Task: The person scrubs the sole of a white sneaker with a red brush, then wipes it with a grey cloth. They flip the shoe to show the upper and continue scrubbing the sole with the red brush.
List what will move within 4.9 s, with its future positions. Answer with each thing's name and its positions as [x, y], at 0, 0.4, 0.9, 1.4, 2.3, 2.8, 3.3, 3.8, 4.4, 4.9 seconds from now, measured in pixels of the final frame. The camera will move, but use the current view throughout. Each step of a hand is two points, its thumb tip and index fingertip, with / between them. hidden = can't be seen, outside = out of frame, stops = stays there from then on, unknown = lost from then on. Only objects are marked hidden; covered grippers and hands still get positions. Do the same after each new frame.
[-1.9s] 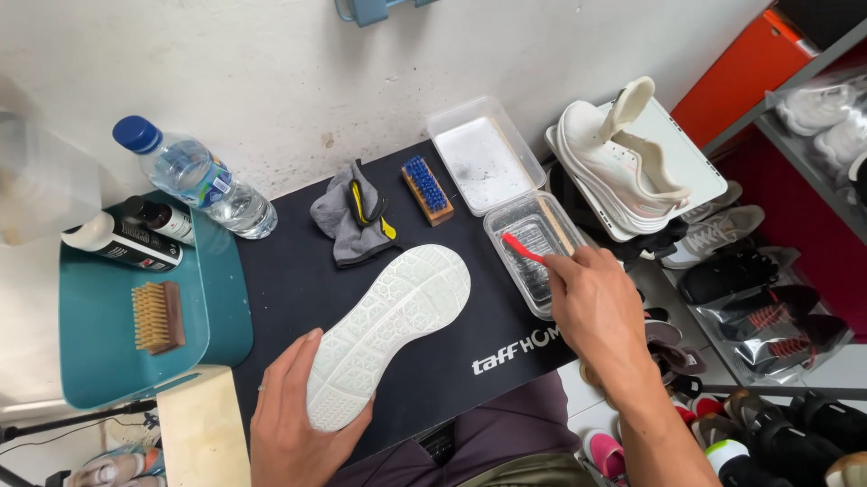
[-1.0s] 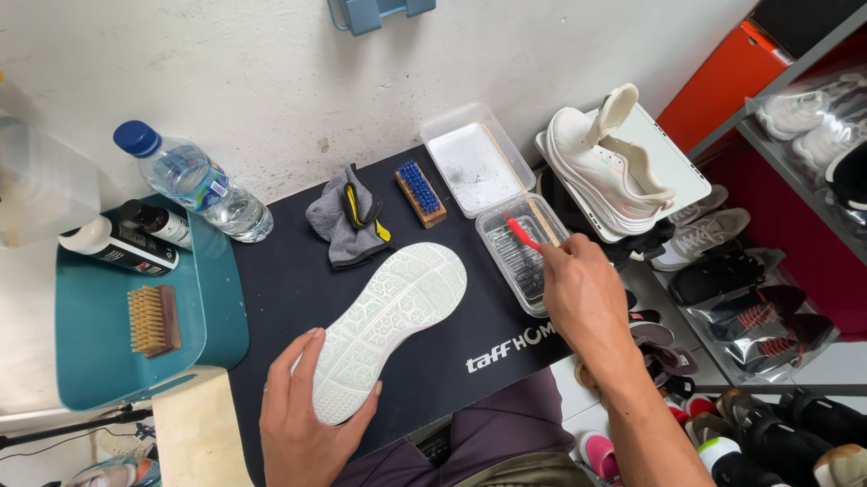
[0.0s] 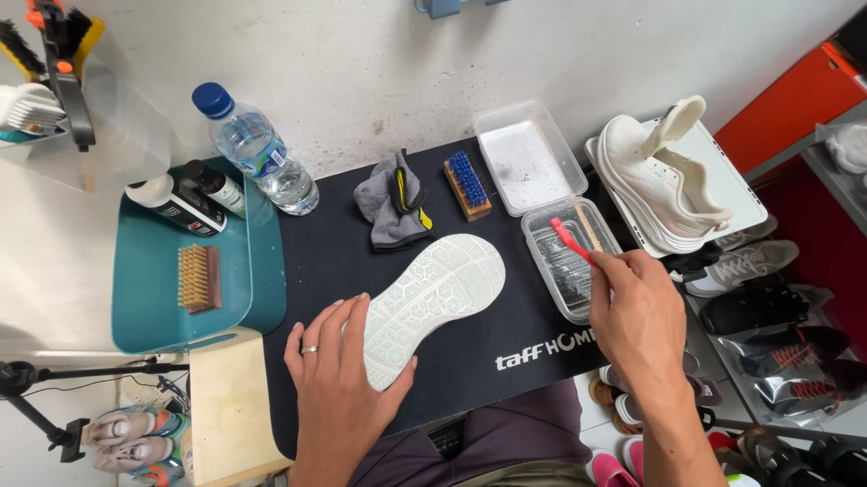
white sneaker with patterned sole: [425, 300] [427, 297] [411, 303] [371, 310] [377, 311] [383, 308] stops
red toothbrush: [583, 253] [585, 258] [602, 250] [447, 306] [440, 312] [429, 316] [424, 294] [420, 299] [423, 296] [430, 299]
left hand: [409, 357]/[367, 302] [408, 354]/[366, 297] [402, 367]/[343, 307] [375, 367]/[310, 328] [376, 375]/[308, 324] [366, 379]/[322, 310] [366, 366]/[332, 316] stops
right hand: [598, 269]/[594, 254] [600, 279]/[596, 260] [613, 278]/[612, 267] [436, 307]/[449, 316] [417, 312]/[423, 316] [407, 309]/[413, 309] [409, 289]/[414, 289] [396, 303]/[397, 308] [401, 299]/[402, 297] [407, 300]/[409, 307]

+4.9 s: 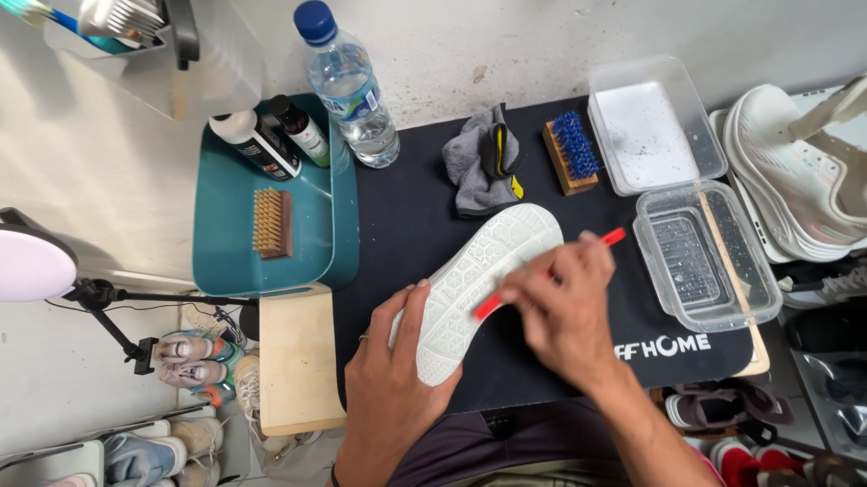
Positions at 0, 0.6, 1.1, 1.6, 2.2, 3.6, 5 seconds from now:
red toothbrush: [531, 284] [533, 292] [529, 277] [520, 280] [512, 276] [535, 294] [712, 253]
right hand: [504, 282]/[505, 290] [504, 292]/[503, 290] [517, 269]/[517, 272] [497, 279]/[493, 282] [483, 283]/[481, 284] [503, 290]/[500, 291] [720, 261]/[709, 252]

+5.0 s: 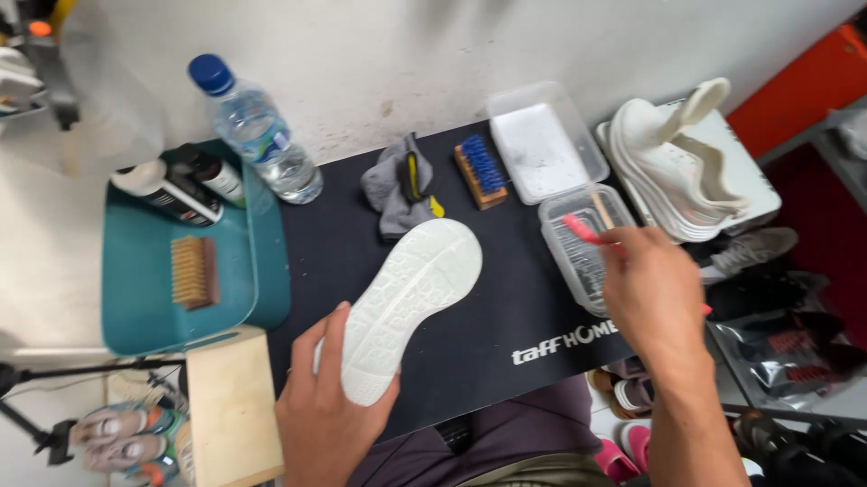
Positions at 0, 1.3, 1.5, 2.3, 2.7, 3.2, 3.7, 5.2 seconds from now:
red toothbrush: [601, 242] [427, 330] [417, 333] [404, 335] [424, 318] [406, 341] [418, 325] [418, 322]
right hand: [608, 248]/[600, 242] [439, 337]/[430, 324] [432, 342]/[422, 329] [420, 353]/[413, 347] [433, 333]/[429, 321] [419, 352]/[409, 338] [430, 338]/[424, 334] [433, 337]/[423, 332]

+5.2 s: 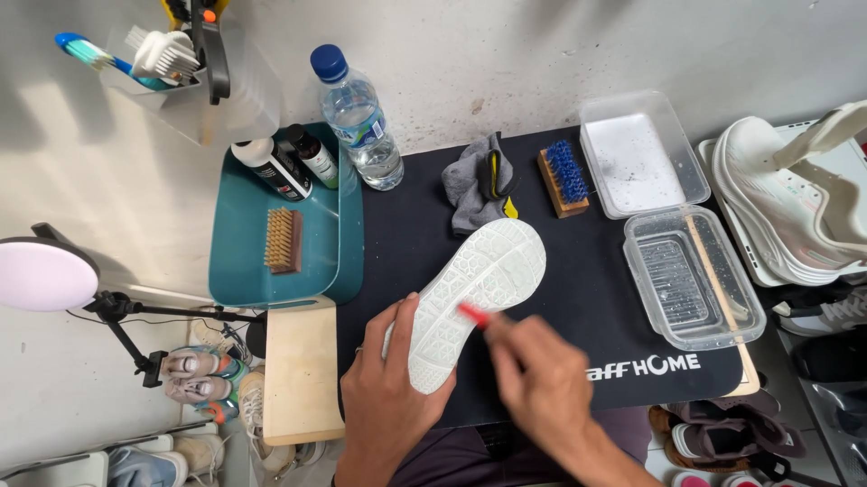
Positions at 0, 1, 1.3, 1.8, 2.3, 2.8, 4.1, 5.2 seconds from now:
red toothbrush: [485, 321] [471, 326] [491, 299] [496, 297] [488, 304] [474, 315] [498, 296] [486, 282]
left hand: [445, 356]/[415, 301] [444, 354]/[415, 300] [441, 354]/[413, 296] [444, 355]/[413, 296] [445, 354]/[412, 298] [444, 356]/[411, 297] [459, 364]/[404, 292] [453, 335]/[420, 275]
right hand: [498, 338]/[489, 331] [482, 342]/[472, 328] [499, 314]/[494, 296] [501, 312]/[500, 292] [500, 323]/[491, 309] [490, 335]/[479, 321] [517, 320]/[504, 291] [509, 304]/[487, 282]

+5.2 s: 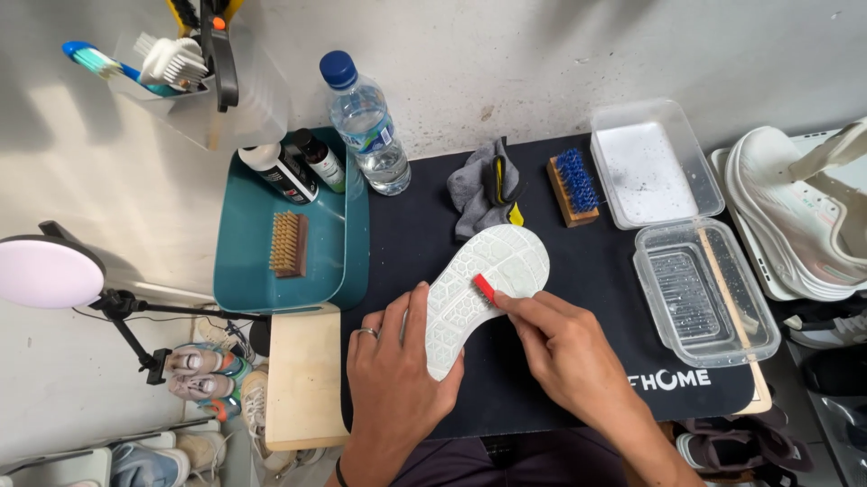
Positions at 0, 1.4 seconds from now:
red toothbrush: [492, 296] [464, 335]
right hand: [515, 319]/[493, 296] [488, 355]/[467, 334]

